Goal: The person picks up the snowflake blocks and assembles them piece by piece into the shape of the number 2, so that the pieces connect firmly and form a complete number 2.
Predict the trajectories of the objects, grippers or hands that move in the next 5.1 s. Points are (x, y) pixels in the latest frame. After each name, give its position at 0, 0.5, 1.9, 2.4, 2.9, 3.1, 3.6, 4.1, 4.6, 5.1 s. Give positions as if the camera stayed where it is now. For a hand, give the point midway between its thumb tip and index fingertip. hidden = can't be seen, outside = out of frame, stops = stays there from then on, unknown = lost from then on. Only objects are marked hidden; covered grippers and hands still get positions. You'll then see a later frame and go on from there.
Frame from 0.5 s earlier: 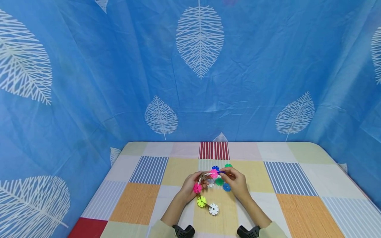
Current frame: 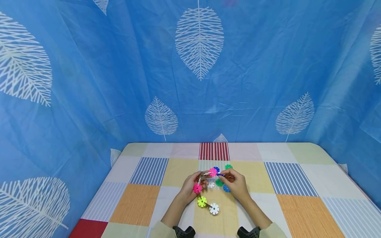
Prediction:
multicolored snowflake block chain: (198, 188) (199, 189) (201, 199) (200, 199) (200, 199) (200, 199) (199, 200) (198, 200) stops
dark blue snowflake block: (220, 175) (219, 176) (212, 177) (212, 177) (211, 177) (212, 179) (211, 182) (212, 180) (209, 179) (205, 179)
green snowflake block: (219, 182) (219, 182) (220, 181) (220, 178) (219, 178) (218, 179) (217, 183) (217, 181) (215, 178) (209, 179)
left hand: (206, 173) (209, 174) (209, 179) stops
right hand: (222, 177) (221, 179) (218, 182) (221, 177) (221, 176) (220, 177) (219, 180) (219, 178) (217, 175) (214, 177)

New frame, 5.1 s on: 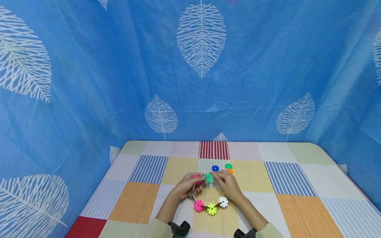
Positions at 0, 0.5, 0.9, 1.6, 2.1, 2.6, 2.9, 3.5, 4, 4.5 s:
white snowflake block: (211, 184) (211, 180) (214, 175) (213, 178) (212, 173) stops
white snowflake block: hidden hidden hidden hidden hidden (211, 178) (212, 177) (218, 172) stops
right hand: (213, 176) (214, 181) (217, 174) (215, 180) (213, 173) (211, 178) (212, 179) (220, 170) stops

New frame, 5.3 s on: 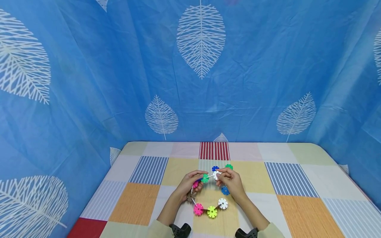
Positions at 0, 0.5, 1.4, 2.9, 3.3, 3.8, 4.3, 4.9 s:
dark blue snowflake block: (199, 181) (200, 182) hidden hidden hidden (194, 189) stops
green snowflake block: (205, 178) (205, 180) (200, 184) stops
white snowflake block: (216, 175) (215, 176) (210, 178) stops
dark blue snowflake block: (215, 169) (215, 169) (215, 169) (217, 175) (217, 179) stops
left hand: (207, 175) (207, 176) (208, 180) stops
right hand: (219, 174) (217, 175) (214, 173) (219, 176) (218, 181) (217, 178) (224, 175) (226, 171)

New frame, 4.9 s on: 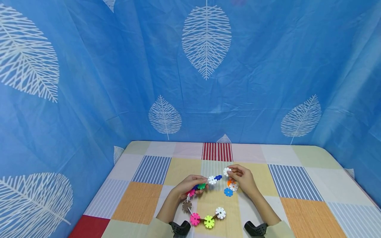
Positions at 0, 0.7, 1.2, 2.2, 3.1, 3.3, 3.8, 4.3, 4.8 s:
multicolored snowflake block chain: (189, 200) (189, 200) (188, 201) (189, 200) (188, 200) (189, 200) (191, 195) (198, 182) (196, 175)
dark blue snowflake block: (196, 188) (196, 189) (196, 189) (196, 188) (196, 189) (196, 190) (200, 187) (207, 174) (203, 175)
green snowflake block: (202, 186) (202, 187) (201, 187) (202, 185) (202, 187) (202, 188) (205, 185) (213, 174) (208, 178)
white snowflake block: hidden hidden hidden hidden hidden hidden hidden (218, 174) (213, 181)
white snowflake block: (212, 180) (212, 181) (212, 181) (212, 180) (212, 181) (213, 182) (216, 182) (224, 174) (218, 185)
dark blue snowflake block: (218, 178) (218, 179) (218, 179) (218, 178) (218, 179) (219, 180) (223, 182) (230, 175) (222, 189)
white snowflake block: (227, 172) (224, 177) (223, 177) (224, 177) (224, 177) (225, 178) (229, 183) (236, 178) (227, 195)
green snowflake block: (231, 168) (231, 168) (231, 168) (232, 168) (234, 173) (232, 174) (230, 177) (238, 172) (229, 189)
left hand: (209, 183) (210, 183) (210, 184) (209, 182) (211, 184) (211, 185) (211, 182) (201, 173) (196, 167)
right hand: (229, 172) (226, 175) (225, 177) (235, 166) (236, 172) (234, 176) (231, 178) (240, 175) (231, 191)

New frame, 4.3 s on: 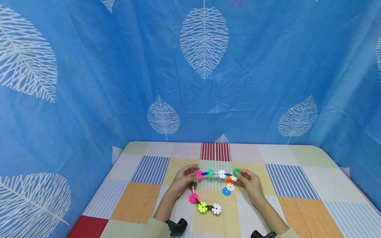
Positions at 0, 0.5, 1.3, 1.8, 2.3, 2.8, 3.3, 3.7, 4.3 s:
multicolored snowflake block chain: (196, 181) (195, 175) (199, 173) (203, 173) (211, 172) (210, 172) (217, 173) (219, 172) (219, 170)
dark blue snowflake block: (205, 174) (202, 174) (207, 176) (211, 178) (217, 182) stops
green snowflake block: (211, 173) (207, 177) (210, 182) (213, 184) (217, 188) (217, 188) (216, 190) (215, 190) (217, 187)
white snowflake block: (216, 174) (211, 181) (213, 186) (215, 189) (215, 193) (215, 193) (213, 195) (211, 195) (213, 191)
white snowflake block: (222, 174) (216, 184) (215, 192) (216, 195) (213, 199) (213, 198) (209, 200) (208, 199) (210, 196)
dark blue snowflake block: (228, 175) (220, 189) (217, 198) (217, 202) (210, 205) (211, 205) (206, 205) (203, 204) (206, 200)
white snowflake block: (234, 177) (225, 195) (220, 205) (218, 209) (208, 212) (208, 211) (202, 212) (199, 209) (202, 206)
green snowflake block: (236, 172) (228, 189) (225, 193) (224, 195) (224, 198) (222, 197) (220, 200) (218, 200) (220, 197)
left hand: (199, 173) (195, 167) (191, 169) (191, 170) (201, 163) (192, 175) (196, 165) (199, 162) (184, 167)
right hand: (238, 174) (229, 190) (227, 196) (226, 199) (226, 201) (225, 200) (222, 203) (221, 202) (221, 199)

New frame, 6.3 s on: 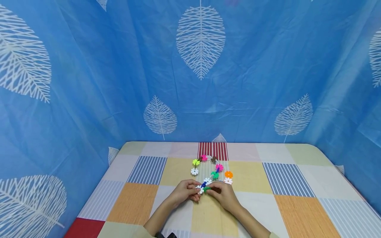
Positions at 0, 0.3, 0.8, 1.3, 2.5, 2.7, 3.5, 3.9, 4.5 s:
orange snowflake block: (229, 175) (229, 175) (229, 175) (229, 175) (221, 184) (214, 188) (212, 189) stops
right hand: (207, 191) (208, 191) (207, 192) (231, 172) (222, 183) (217, 187) (214, 189) stops

